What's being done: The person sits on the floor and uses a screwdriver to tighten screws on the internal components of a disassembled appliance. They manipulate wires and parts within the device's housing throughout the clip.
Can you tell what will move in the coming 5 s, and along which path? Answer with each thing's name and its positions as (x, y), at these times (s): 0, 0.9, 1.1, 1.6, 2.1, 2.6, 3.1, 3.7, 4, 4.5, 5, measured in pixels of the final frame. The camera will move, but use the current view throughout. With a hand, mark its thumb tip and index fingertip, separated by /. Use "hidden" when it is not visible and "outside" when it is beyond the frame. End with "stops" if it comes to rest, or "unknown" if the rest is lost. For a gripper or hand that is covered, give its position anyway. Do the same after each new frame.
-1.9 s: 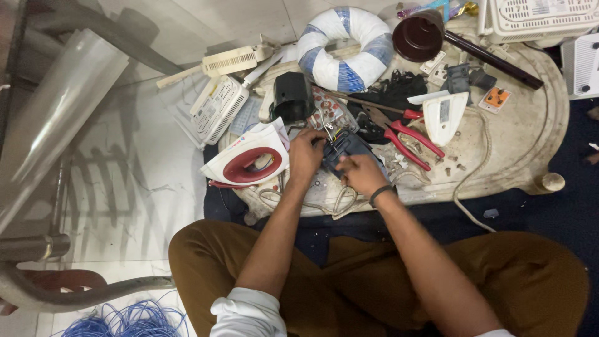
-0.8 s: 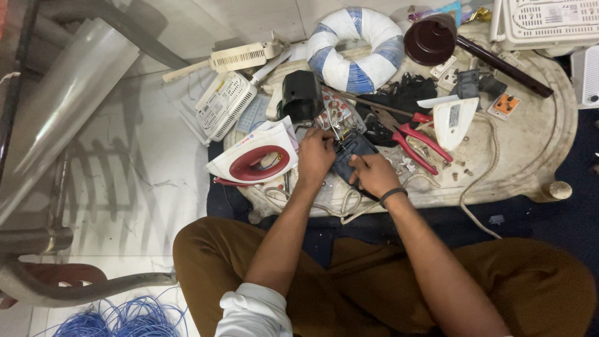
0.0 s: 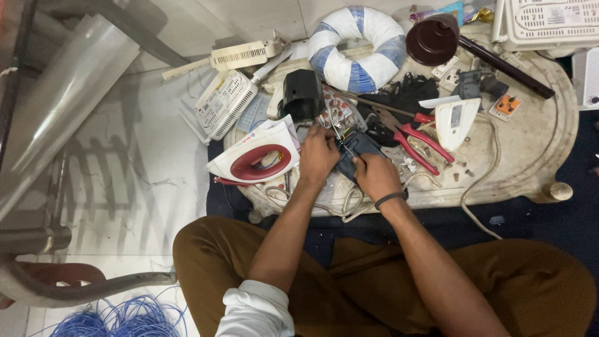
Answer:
right hand: (355, 159)/(359, 168) (350, 167)/(362, 157) (353, 165)/(363, 157) (353, 159)/(363, 164) (354, 160)/(363, 162) (355, 163)/(365, 157) (352, 158)/(363, 162) (358, 157)/(366, 158) stops

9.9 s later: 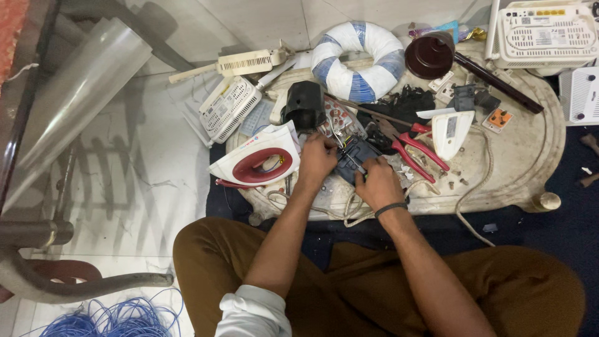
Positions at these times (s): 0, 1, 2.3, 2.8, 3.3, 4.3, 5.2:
small screwdriver: (357, 165) (356, 167) (357, 168) (357, 168) (356, 168) (357, 167) (369, 148)
left hand: (332, 148)/(332, 146) (326, 147)/(333, 140) (328, 126)/(314, 134) (318, 127)/(312, 129) (322, 144)/(326, 136) (333, 142)/(332, 139) (336, 149)/(336, 145)
right hand: (358, 173)/(365, 167) (355, 172)/(361, 171) (355, 173)/(361, 171) (355, 173)/(362, 170) (354, 172)/(359, 168) (355, 171)/(360, 167) (349, 156)/(360, 152)

